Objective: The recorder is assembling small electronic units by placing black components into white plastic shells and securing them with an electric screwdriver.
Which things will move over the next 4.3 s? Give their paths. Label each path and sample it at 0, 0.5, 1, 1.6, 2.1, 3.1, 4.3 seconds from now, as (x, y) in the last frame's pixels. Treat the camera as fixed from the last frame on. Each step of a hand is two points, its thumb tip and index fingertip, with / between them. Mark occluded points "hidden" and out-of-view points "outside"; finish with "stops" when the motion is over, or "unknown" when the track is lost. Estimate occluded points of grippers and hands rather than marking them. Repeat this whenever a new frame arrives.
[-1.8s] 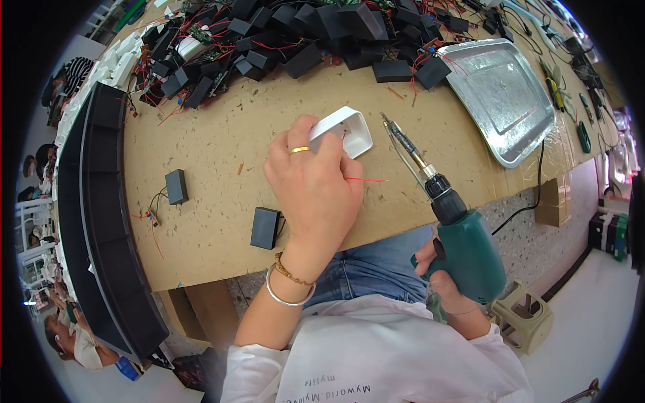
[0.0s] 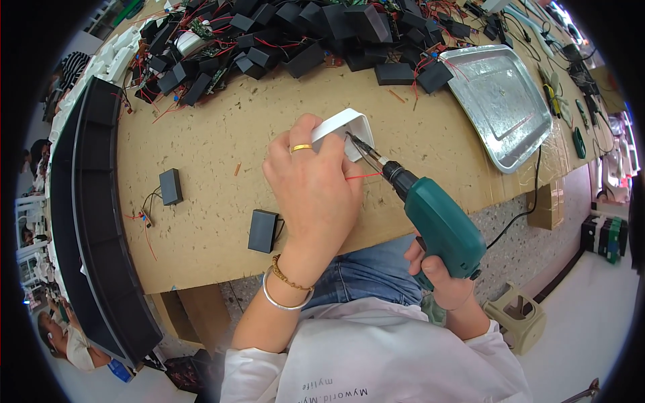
green soldering gun: (433, 217) (438, 221) (472, 239) (471, 232) (469, 229) (452, 236) (426, 216)
left hand: (339, 165)/(336, 152) (339, 166)/(336, 151) (338, 163)/(334, 150) (354, 174)/(343, 169) (350, 161)/(340, 155) (335, 153)/(325, 156) (334, 151)/(324, 150)
right hand: (415, 261)/(415, 246) (427, 269)/(417, 229) (458, 293)/(438, 234) (458, 284)/(440, 228) (457, 283)/(439, 229) (438, 286)/(425, 241) (402, 262)/(409, 230)

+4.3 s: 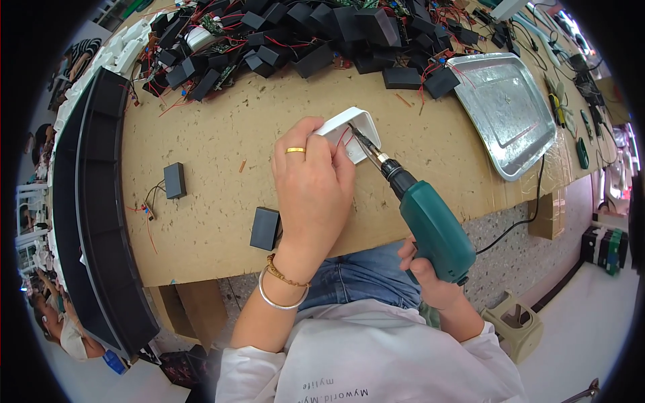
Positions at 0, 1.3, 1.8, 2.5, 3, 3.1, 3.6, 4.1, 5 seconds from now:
green soldering gun: (428, 220) (429, 217) (429, 217) (461, 248) (473, 249) (473, 247) (480, 236) (466, 211) (492, 194)
white plastic shell: (348, 136) hidden (349, 134) (350, 134) (350, 135) (350, 135) (255, 119) (60, 216) hidden
right hand: (403, 265)/(411, 233) (402, 265)/(410, 231) (403, 262)/(411, 231) (440, 300)/(428, 242) (457, 300)/(438, 236) (458, 297)/(440, 235) (467, 276)/(449, 228) (461, 247)/(442, 211) (482, 229)/(464, 201)

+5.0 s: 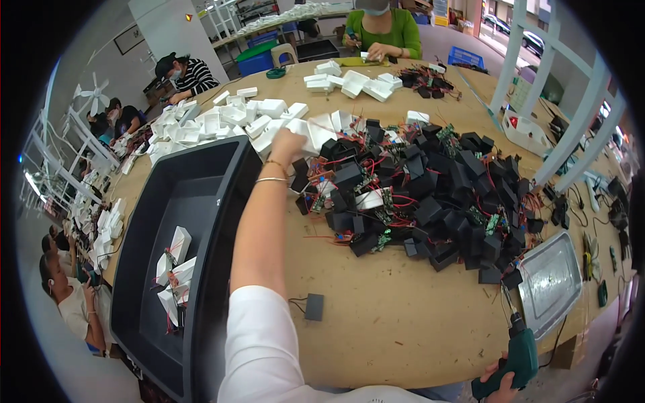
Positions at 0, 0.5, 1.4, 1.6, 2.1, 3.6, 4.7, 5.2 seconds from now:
green soldering gun: (520, 353) (516, 359) (520, 373) (518, 376) (511, 379) (487, 373) (494, 386) (477, 386)
white plastic shell: (299, 133) (356, 197) (425, 306) (425, 306) (425, 306) (425, 306) (439, 321) (440, 322)
black component with wires: (314, 307) (314, 307) (317, 295) (319, 296) (325, 299) (396, 356) (380, 334) (380, 333)
left hand: (307, 149)/(294, 142) (350, 192)/(338, 167) (279, 320)/(276, 300) (276, 326)/(289, 312) (305, 353)/(317, 335) (429, 389)/(431, 384) (431, 333)/(425, 336) (430, 332)/(425, 333)
right hand: (509, 375)/(501, 356) (506, 382)/(498, 356) (511, 397)/(502, 367) (507, 402)/(501, 370) outside/(494, 373) (450, 388)/(464, 375) outside/(473, 380) (452, 402)/(464, 384)

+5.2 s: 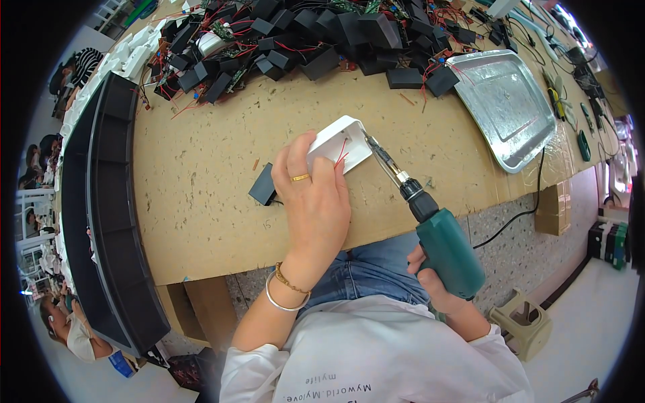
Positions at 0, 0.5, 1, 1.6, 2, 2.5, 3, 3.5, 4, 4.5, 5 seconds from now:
green soldering gun: (443, 242) (437, 232) (430, 221) (436, 223) stops
left hand: (338, 166)/(329, 168) (339, 168)/(331, 171) (341, 169)/(333, 172) (341, 174)/(337, 174) (339, 176)/(337, 175) (339, 180)/(337, 178) stops

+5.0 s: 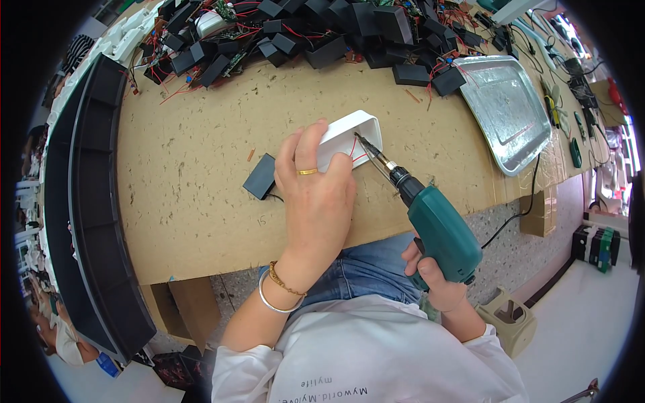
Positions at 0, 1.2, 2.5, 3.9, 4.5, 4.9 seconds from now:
green soldering gun: (437, 223) (443, 226) (443, 226) (460, 241) (474, 252) (472, 248)
left hand: (340, 176)/(340, 174) (341, 175)/(341, 175) (340, 174)/(339, 174) (342, 175)/(341, 175) (342, 171)/(339, 173) (353, 171)/(342, 165)
right hand: (413, 263)/(413, 241) (427, 264)/(419, 231) (428, 266)/(418, 232) (442, 282)/(428, 242) (455, 295)/(441, 247) (457, 292)/(439, 245)

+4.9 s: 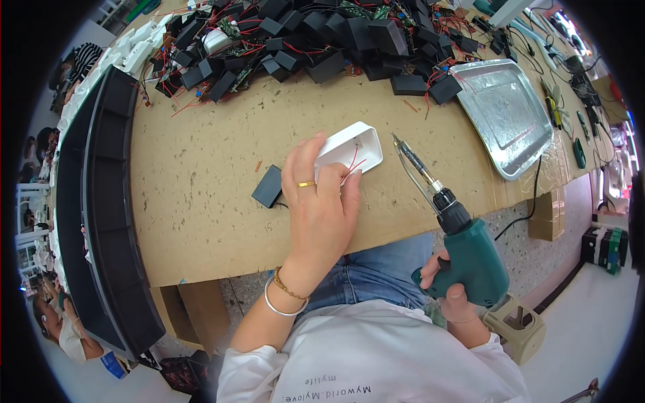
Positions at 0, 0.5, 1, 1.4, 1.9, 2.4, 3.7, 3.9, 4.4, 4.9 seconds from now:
green soldering gun: (470, 252) (466, 250) (468, 250) (469, 247) (469, 248) (468, 249) hidden hidden hidden (447, 224)
white plastic shell: (349, 150) (354, 147) (356, 141) (352, 143) (352, 143) (358, 140) (361, 142) stops
black component with wires: (268, 186) (270, 186) (275, 184) (281, 184) stops
left hand: (354, 180)/(342, 175) (351, 165)/(343, 161) (365, 160)/(357, 154) (345, 193)/(341, 182) (354, 171)/(350, 159) (350, 154)/(343, 155) (353, 163)/(352, 154) (354, 162)/(352, 154) (355, 156)/(354, 144) (353, 157)/(354, 143)

